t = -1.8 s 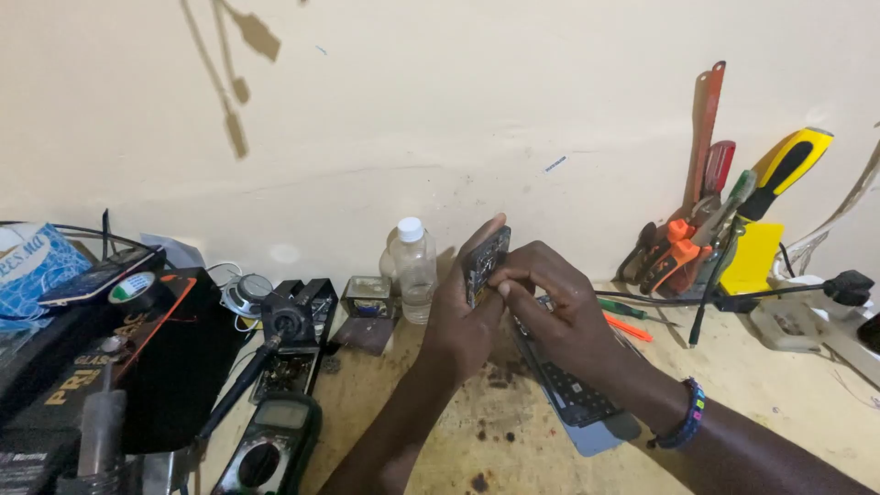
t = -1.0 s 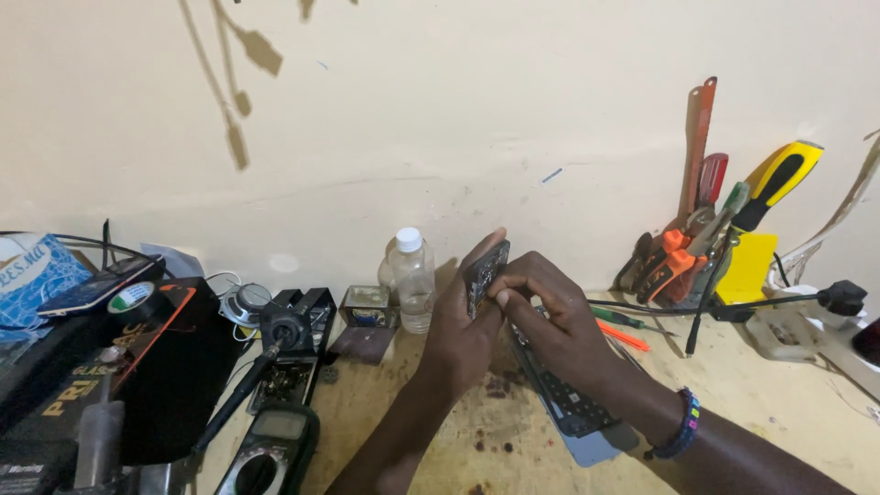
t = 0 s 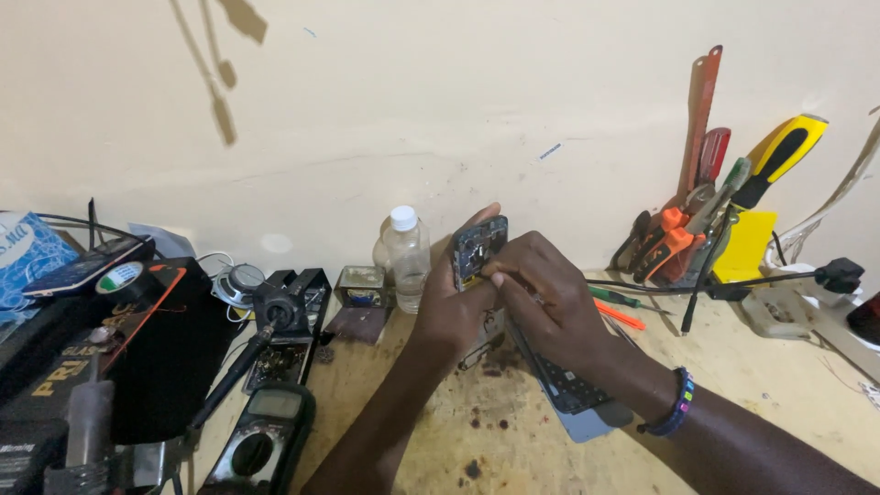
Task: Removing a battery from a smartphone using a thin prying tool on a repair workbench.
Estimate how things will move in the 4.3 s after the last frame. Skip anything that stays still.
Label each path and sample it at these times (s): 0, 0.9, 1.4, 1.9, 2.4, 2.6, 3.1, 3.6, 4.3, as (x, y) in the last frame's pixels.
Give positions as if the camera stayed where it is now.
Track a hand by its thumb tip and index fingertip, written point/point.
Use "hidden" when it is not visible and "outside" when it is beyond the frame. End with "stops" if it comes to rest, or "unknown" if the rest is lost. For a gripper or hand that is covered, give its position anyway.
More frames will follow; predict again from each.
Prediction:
left hand: (505, 269)/(489, 202) (484, 261)/(492, 249) (499, 271)/(497, 255) (494, 272)/(499, 258) (475, 276)/(477, 269) (491, 270)/(499, 260) (489, 277)/(501, 272) stops
right hand: (493, 273)/(477, 268) (506, 265)/(505, 256) (501, 271)/(503, 264) (499, 274)/(500, 267) (500, 272)/(495, 262) (493, 279)/(491, 263) (501, 279)/(491, 267) (495, 280)/(486, 270) (496, 276)/(496, 268)

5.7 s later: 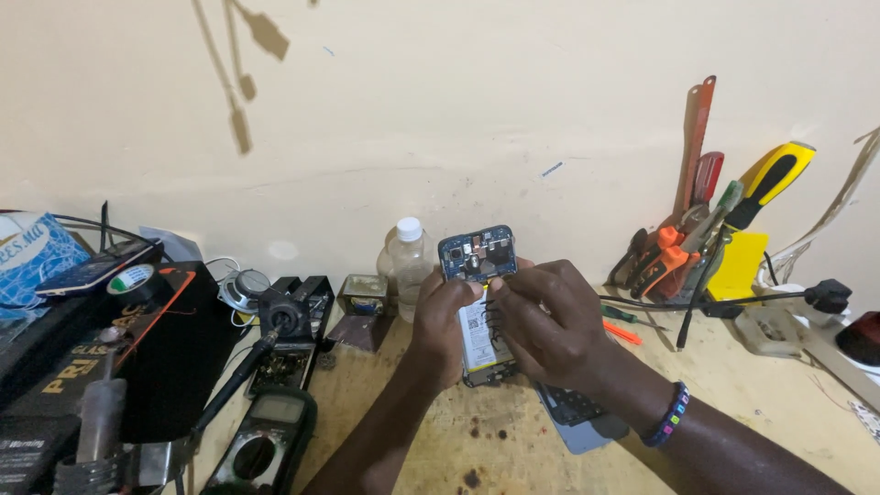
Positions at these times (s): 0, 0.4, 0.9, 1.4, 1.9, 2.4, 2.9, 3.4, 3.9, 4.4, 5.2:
left hand: (480, 290)/(492, 268) (468, 283)/(495, 258) (426, 249)/(461, 209) (428, 240)/(467, 211) (431, 241)/(465, 217) (432, 245)/(464, 222) (434, 241)/(464, 217) (432, 241)/(465, 216) (437, 245)/(463, 219) (439, 245)/(472, 219) (419, 246)/(456, 219)
right hand: (505, 299)/(487, 293) (507, 298)/(489, 284) (491, 299)/(484, 266) (483, 300)/(479, 261) (480, 300)/(473, 266) (489, 300)/(473, 271) (510, 300)/(475, 266) (502, 297)/(474, 267) (502, 304)/(469, 270) (504, 298)/(470, 272) (501, 321)/(462, 270)

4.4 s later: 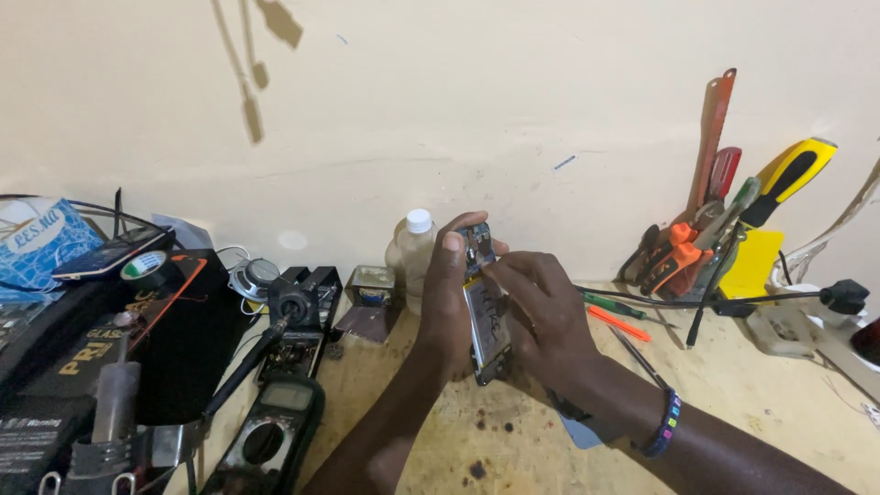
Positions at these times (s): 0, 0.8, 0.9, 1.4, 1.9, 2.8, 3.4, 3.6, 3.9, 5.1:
opened smartphone: (484, 302) (477, 299) (477, 301) (480, 305) (478, 303) (481, 301) (482, 302) (477, 300) (475, 278) (510, 276)
left hand: (449, 237)/(483, 211) (430, 238)/(466, 211) (432, 234)/(471, 210) (438, 235)/(473, 213) (436, 234)/(481, 216) (437, 238)/(477, 212) (447, 234)/(482, 213) (436, 231)/(474, 210) (419, 223)/(446, 189) (475, 244)/(464, 248)
right hand: (513, 292)/(479, 265) (509, 315)/(471, 263) (511, 314)/(475, 257) (502, 311)/(466, 268) (497, 316)/(479, 267) (514, 292)/(493, 260) (509, 306)/(487, 265) (507, 302)/(485, 267) (461, 331)/(483, 247) (530, 265)/(494, 252)

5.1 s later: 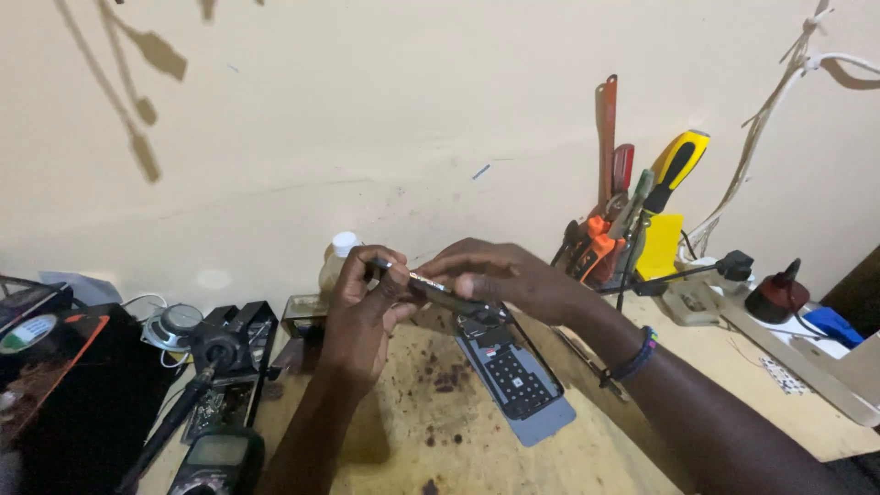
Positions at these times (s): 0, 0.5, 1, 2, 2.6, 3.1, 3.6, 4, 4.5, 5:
opened smartphone: (437, 290) (457, 327) (437, 338) stops
thin metal prying tool (tweezers): (586, 359) (586, 359) (498, 290) (479, 291) stops
left hand: (400, 263)/(391, 267) (412, 272)/(417, 282) (398, 265)/(398, 274) (403, 270)/(400, 281) (413, 273)/(408, 283) stops
right hand: (448, 280)/(421, 267) (557, 322)/(561, 319) (501, 282)/(485, 254) (444, 302)/(433, 296) (446, 304)/(441, 298) stops

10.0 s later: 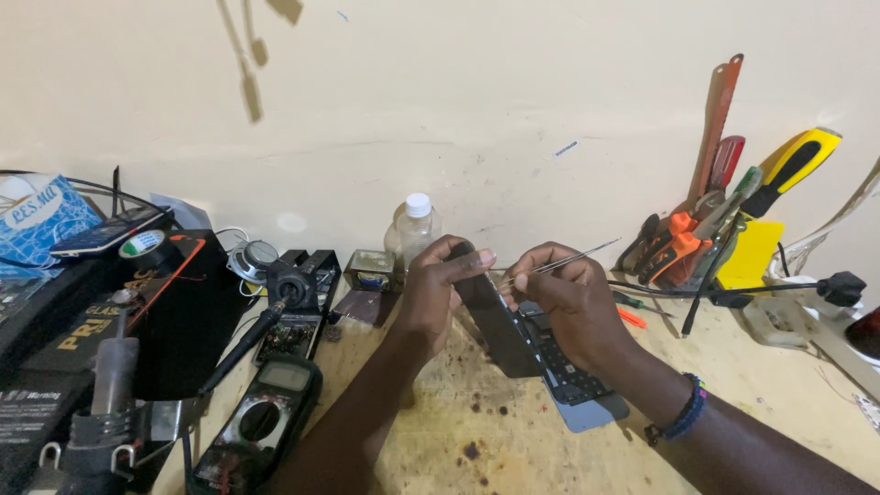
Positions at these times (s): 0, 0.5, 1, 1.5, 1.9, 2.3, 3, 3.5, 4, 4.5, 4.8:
opened smartphone: (494, 312) (495, 312) (495, 312) (495, 312) (495, 312) (494, 312) (490, 300) (510, 282) (506, 282) (502, 279) (517, 268)
thin metal prying tool (tweezers): (558, 263) (558, 262) (559, 262) (559, 263) (560, 262) (559, 262) (555, 296) (587, 277) (582, 283) stops
left hand: (493, 253)/(481, 255) (494, 252)/(481, 255) (492, 254)/(480, 256) (492, 253)/(480, 255) (493, 252)/(481, 255) (493, 253)/(479, 257) (504, 245)/(482, 232) (471, 227)/(473, 216) (467, 228)/(471, 218) (468, 224)/(470, 210) (510, 240)/(456, 201)
right hand: (519, 277)/(517, 272) (520, 278)/(518, 272) (520, 277)/(516, 271) (521, 279)/(517, 273) (520, 278)/(516, 272) (520, 279)/(516, 272) (494, 293)/(485, 283) (521, 254)/(508, 251) (520, 255)/(506, 251) (524, 256)/(506, 250) (544, 249)/(531, 248)

